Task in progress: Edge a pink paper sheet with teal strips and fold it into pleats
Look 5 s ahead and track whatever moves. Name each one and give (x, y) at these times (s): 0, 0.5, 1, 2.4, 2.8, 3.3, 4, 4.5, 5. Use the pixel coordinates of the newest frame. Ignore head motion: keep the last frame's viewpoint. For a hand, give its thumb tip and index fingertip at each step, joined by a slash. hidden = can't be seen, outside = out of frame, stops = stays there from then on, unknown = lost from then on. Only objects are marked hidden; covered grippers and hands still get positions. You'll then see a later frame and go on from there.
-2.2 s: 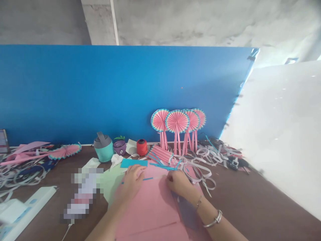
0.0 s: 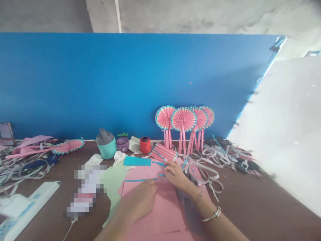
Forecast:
pink paper sheet with teal edge: (156, 208) (156, 208) (156, 208) (156, 208) (156, 208) (158, 207) (152, 201) (151, 210) (153, 211)
left hand: (152, 192)/(159, 196) (153, 190)/(159, 194) (153, 190)/(159, 192) (146, 196)/(161, 186) (146, 197)/(161, 185) (149, 196)/(161, 189) (146, 172)/(148, 162) (151, 175)/(153, 179) (151, 176)/(154, 180)
right hand: (166, 171)/(165, 177) (165, 175)/(164, 179) (166, 175)/(164, 179) (170, 174)/(169, 178) (170, 175)/(169, 176) (173, 169)/(173, 174) (168, 168)/(170, 174) (165, 171)/(165, 178) (166, 174)/(165, 178)

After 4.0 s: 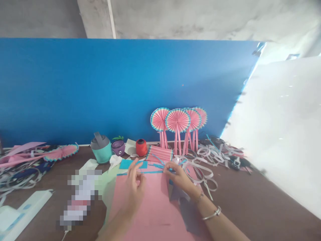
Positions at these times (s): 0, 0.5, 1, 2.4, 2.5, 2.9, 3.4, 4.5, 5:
pink paper sheet with teal edge: (146, 202) (146, 210) (148, 211) (148, 209) (149, 210) (149, 211) (149, 204) (154, 198) (154, 199)
left hand: (142, 174)/(144, 164) (147, 177)/(149, 181) (147, 178)/(150, 182) (149, 179)/(149, 181) (149, 179)/(150, 182) (150, 178)/(150, 182) (149, 176)/(152, 178) (145, 179)/(148, 181) (121, 176)/(123, 176)
right hand: (164, 170)/(166, 175) (161, 173)/(161, 179) (162, 175)/(161, 180) (173, 169)/(166, 165) (174, 169)/(167, 162) (162, 174)/(165, 182) (170, 175)/(168, 180) (184, 174)/(182, 173) (187, 176)/(187, 177)

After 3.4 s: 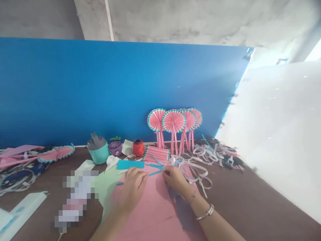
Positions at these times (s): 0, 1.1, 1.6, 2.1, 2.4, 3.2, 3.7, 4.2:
black-handled scissors: hidden (175, 175) (179, 171) (181, 165) (183, 160) (190, 152) (190, 152) (160, 170)
pale green paper strip: hidden (105, 176) (103, 176) (103, 176) (103, 176) (109, 169) (77, 176) (146, 172)
left hand: (146, 175)/(149, 177) (141, 179)/(145, 180) (118, 176)/(120, 177) unknown
right hand: (166, 174)/(165, 179) (181, 173)/(179, 172) (183, 175)/(183, 176) (180, 164)/(182, 166) (183, 159)/(185, 161) (187, 153)/(190, 147) (187, 152)/(190, 147) (155, 175)/(155, 166)

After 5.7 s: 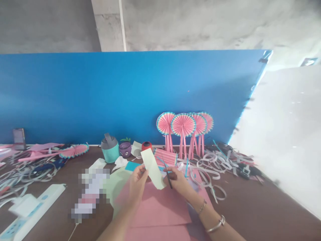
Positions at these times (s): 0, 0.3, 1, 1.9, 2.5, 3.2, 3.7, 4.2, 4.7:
black-handled scissors: (168, 174) (171, 172) (176, 173) (181, 165) (183, 165) (169, 177) (165, 185) stops
pale green paper strip: (153, 169) (150, 168) (156, 182) (158, 180) (162, 179) (147, 169) (143, 166) (146, 166) (143, 164)
left hand: (150, 168)/(148, 166) (152, 170)/(146, 165) (146, 167)/(152, 171) (158, 178)/(155, 183) (160, 181)/(156, 187) (147, 168)/(144, 176) (144, 166)/(141, 171) (145, 165)/(142, 173) (145, 165)/(143, 173)
right hand: (164, 180)/(163, 173) (165, 176)/(166, 170) (174, 182)/(171, 173) (175, 165)/(178, 160) (176, 164)/(180, 160) (163, 180)/(167, 184) (159, 194)/(162, 191) (160, 192)/(163, 189) (162, 191)/(163, 188)

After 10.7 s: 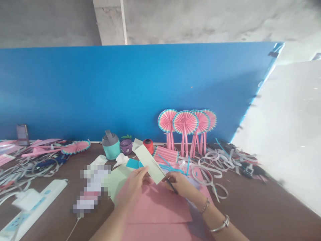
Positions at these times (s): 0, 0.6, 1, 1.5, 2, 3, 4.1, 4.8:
pale green paper strip: (150, 164) (150, 164) (148, 168) (153, 171) (154, 172) (154, 173) (156, 177) (158, 180)
left hand: (149, 166)/(149, 174) (150, 166)/(149, 174) (147, 163)/(143, 177) (150, 165)/(148, 182) stops
right hand: (163, 184)/(163, 185) (164, 185)/(163, 185) (162, 188)/(162, 187) (164, 189)/(163, 187) (167, 188)/(162, 169) (166, 187)/(161, 170) stops

